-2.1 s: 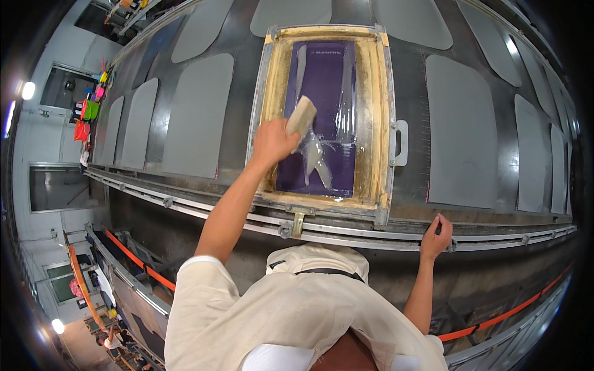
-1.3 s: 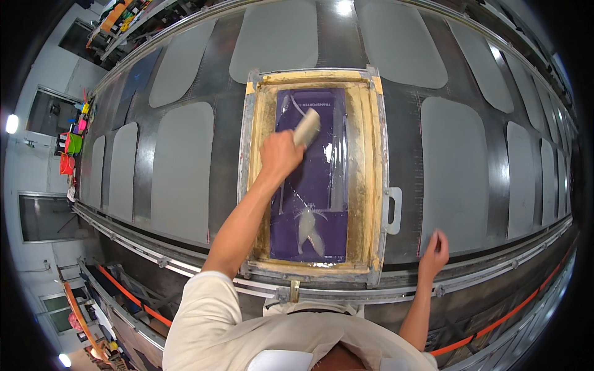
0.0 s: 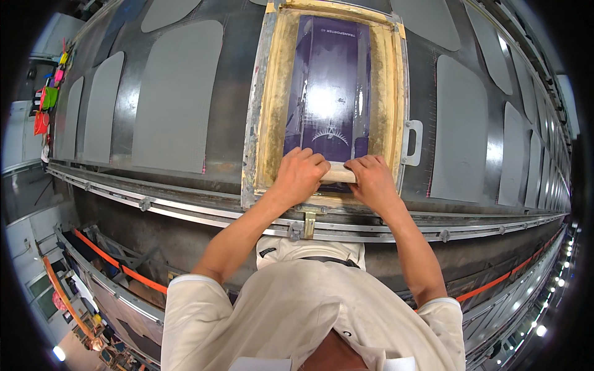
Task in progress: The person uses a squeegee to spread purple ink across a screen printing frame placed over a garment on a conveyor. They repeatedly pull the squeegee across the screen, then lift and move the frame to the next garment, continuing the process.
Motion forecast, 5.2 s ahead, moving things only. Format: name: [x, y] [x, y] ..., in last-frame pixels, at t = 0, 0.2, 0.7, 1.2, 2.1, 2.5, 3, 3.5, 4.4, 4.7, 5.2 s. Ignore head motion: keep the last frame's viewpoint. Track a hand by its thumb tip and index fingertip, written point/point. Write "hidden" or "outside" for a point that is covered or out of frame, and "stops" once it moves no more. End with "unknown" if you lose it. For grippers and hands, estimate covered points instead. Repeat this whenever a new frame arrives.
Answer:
wooden squeegee: [336, 173] [344, 124] [344, 17] [341, 141] [320, 165] [178, 169] [192, 141] [208, 19] [188, 157] [199, 60] [214, 16]
wooden printing frame with narrow purple screen: [329, 104] [329, 104] [329, 104] [329, 104] [320, 92] [195, 88] [214, 89] [202, 89] stops
left hand: [316, 179]/[325, 168] [324, 128]/[331, 118] [334, 22]/[335, 13] [321, 143]/[329, 136] [298, 172]/[305, 162] [168, 181]/[169, 168] [178, 150]/[182, 137] [198, 28]/[199, 19] [178, 162]/[180, 153] [189, 69]/[191, 60] [204, 24]/[207, 16]
right hand: [352, 182]/[348, 166] [358, 132]/[357, 121] [355, 26]/[355, 21] [355, 146]/[352, 136] [414, 107]/[413, 111] [272, 85]/[275, 90] [281, 92]/[287, 95] [207, 18]/outside [202, 163]/[193, 150] [206, 63]/[209, 56] [220, 22]/[227, 16]

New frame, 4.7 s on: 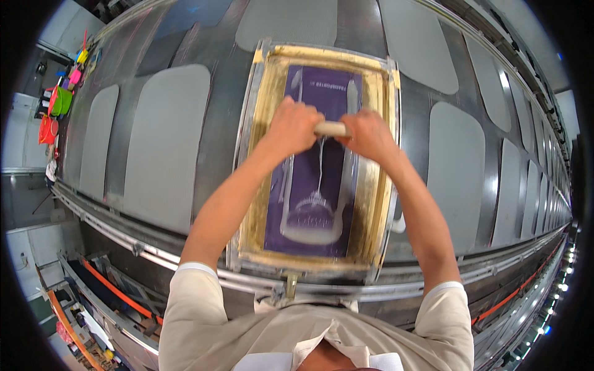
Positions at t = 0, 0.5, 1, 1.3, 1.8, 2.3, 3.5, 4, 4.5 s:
wooden squeegee: [330, 129] [334, 71] [320, 237] [322, 238] [271, 222] [176, 234] [198, 64] [174, 211] [190, 85]
wooden printing frame with narrow purple screen: [316, 158] [316, 158] [316, 158] [314, 157] [263, 141] [181, 143] [188, 144] stops
left hand: [314, 135]/[317, 125] [323, 79]/[324, 68] [301, 237]/[310, 230] [299, 242]/[309, 234] [249, 228]/[254, 219] [166, 237]/[167, 230] [189, 73]/[191, 65] [165, 211]/[166, 206] [182, 95]/[181, 86]
right hand: [341, 136]/[347, 129] [343, 83]/[347, 75] [331, 243]/[331, 228] [407, 172]/[411, 173] [364, 157]/[363, 164] [257, 145]/[262, 152] [202, 73]/[210, 66] [186, 218]/[179, 207] [196, 91]/[200, 84]

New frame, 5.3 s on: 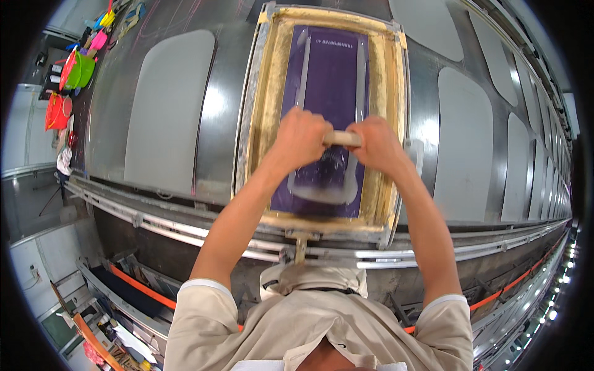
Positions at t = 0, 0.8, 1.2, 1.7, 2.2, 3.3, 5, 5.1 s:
wooden squeegee: [340, 138] [337, 195] [231, 179] [165, 203] [177, 122] [182, 126] [174, 175] [177, 173]
wooden printing frame with narrow purple screen: [325, 119] [332, 119] [239, 102] [174, 113] [193, 112] [177, 113] stops
left hand: [323, 142]/[325, 135] [313, 196]/[317, 189] [213, 183]/[213, 175] [155, 206]/[156, 199] [162, 127]/[167, 117] [171, 127]/[168, 124] [167, 177]/[166, 170] [168, 175]/[168, 165]
right hand: [350, 145]/[351, 138] [425, 130]/[424, 132] [336, 111]/[342, 111] [252, 105]/[258, 110] [265, 121]/[271, 123] [195, 131]/[191, 122] [178, 186]/[178, 168] [184, 156]/[196, 133]

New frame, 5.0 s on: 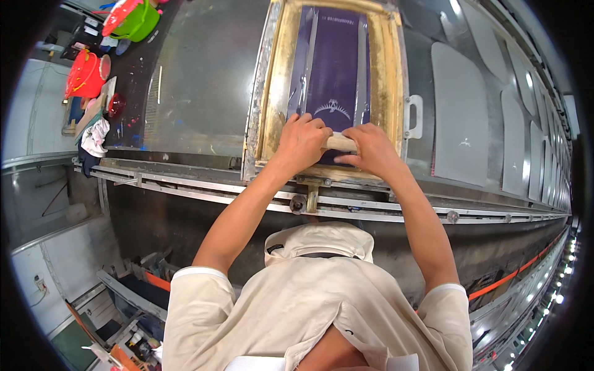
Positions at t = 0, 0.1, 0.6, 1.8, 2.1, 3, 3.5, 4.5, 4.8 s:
wooden squeegee: [338, 143] [340, 141] [334, 167] [347, 47] [333, 149] [266, 125] [172, 133] [91, 233] [88, 247]
wooden printing frame with narrow purple screen: [330, 82] [330, 82] [328, 82] [331, 81] [327, 80] [336, 78] [235, 22] [65, 232] [71, 258]
left hand: [323, 145]/[326, 137] [323, 144]/[327, 132] [316, 168]/[325, 162] [329, 48]/[335, 42] [314, 154]/[327, 143] [256, 130]/[252, 128] [156, 147]/[173, 129] [92, 241]/[94, 233] [90, 254]/[90, 247]
right hand: [345, 154]/[345, 135] [364, 123]/[371, 105] [408, 90]/[408, 92] [414, 101]/[413, 102] [413, 97]/[412, 98] [420, 86]/[420, 85] [406, 20]/[405, 6] [37, 224]/[36, 220] [47, 259]/[46, 257]

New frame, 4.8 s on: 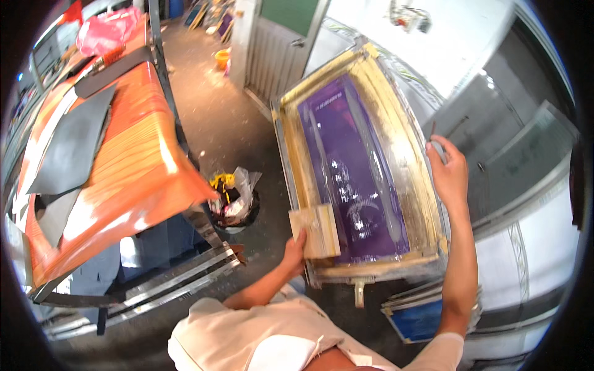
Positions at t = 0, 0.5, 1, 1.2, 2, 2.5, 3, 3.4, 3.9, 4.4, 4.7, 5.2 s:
wooden squeegee: [315, 232] [264, 118] [228, 69] [222, 53] [207, 29] [210, 14] [197, 10] [179, 10] [149, 17] [129, 25] [124, 28] [122, 36]
wooden printing frame with narrow purple screen: [355, 169] [298, 85] [248, 53] [243, 39] [222, 23] [223, 9] [207, 3] [186, 6] [151, 17] [125, 28] [117, 33] [114, 40]
left hand: [302, 227]/[313, 228] [256, 117]/[259, 120] [221, 66]/[223, 71] [216, 50]/[219, 55] [203, 28]/[206, 31] [206, 12]/[209, 16] [194, 9]/[196, 12] [177, 9]/[178, 11] [149, 16]/[148, 19] [129, 23]/[128, 26] [124, 26]/[123, 30] [122, 34]/[121, 37]
right hand: [429, 144]/[435, 137] [344, 64]/[345, 63] [283, 35]/[283, 36] [271, 20]/[271, 22] [242, 11]/[242, 12] outside/[241, 1] outside outside [156, 7]/[156, 7] [127, 20]/[126, 20] [117, 28]/[116, 28] [113, 34]/[111, 35]

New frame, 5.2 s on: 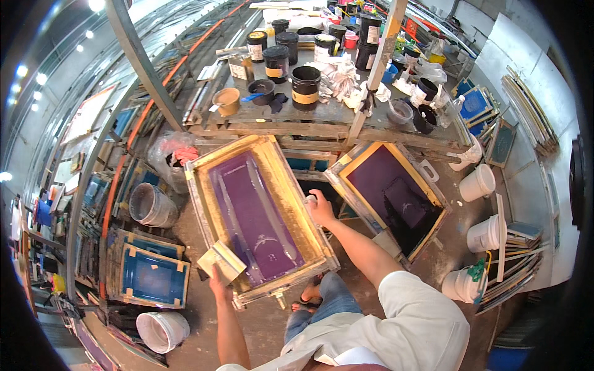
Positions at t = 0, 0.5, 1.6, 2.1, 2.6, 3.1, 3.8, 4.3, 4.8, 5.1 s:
wooden squeegee: [222, 263] [226, 267] [247, 245] [251, 252] [268, 247] [287, 283] [394, 273] [480, 219] [488, 223] [492, 197]
white cleaning rag: hidden hidden [411, 113] [385, 178] [282, 218] [297, 257] [425, 261] [462, 277] [509, 224] [503, 195]
left hand: [210, 266]/[216, 261] [217, 270]/[219, 269] [237, 249]/[241, 247] [240, 255]/[247, 253] [262, 248]/[266, 245] [284, 286]/[283, 280] [389, 277]/[385, 271] [480, 222]/[473, 220] [488, 218]/[486, 223] [493, 190]/[488, 195]
right hand: [310, 201]/[311, 192] [368, 85]/[369, 83] [409, 97]/[406, 93] [376, 161]/[369, 151] [283, 215]/[286, 190] [285, 263]/[294, 243] [449, 236]/[430, 246] [476, 260]/[465, 267] [504, 226]/[506, 222] [507, 188]/[501, 187]

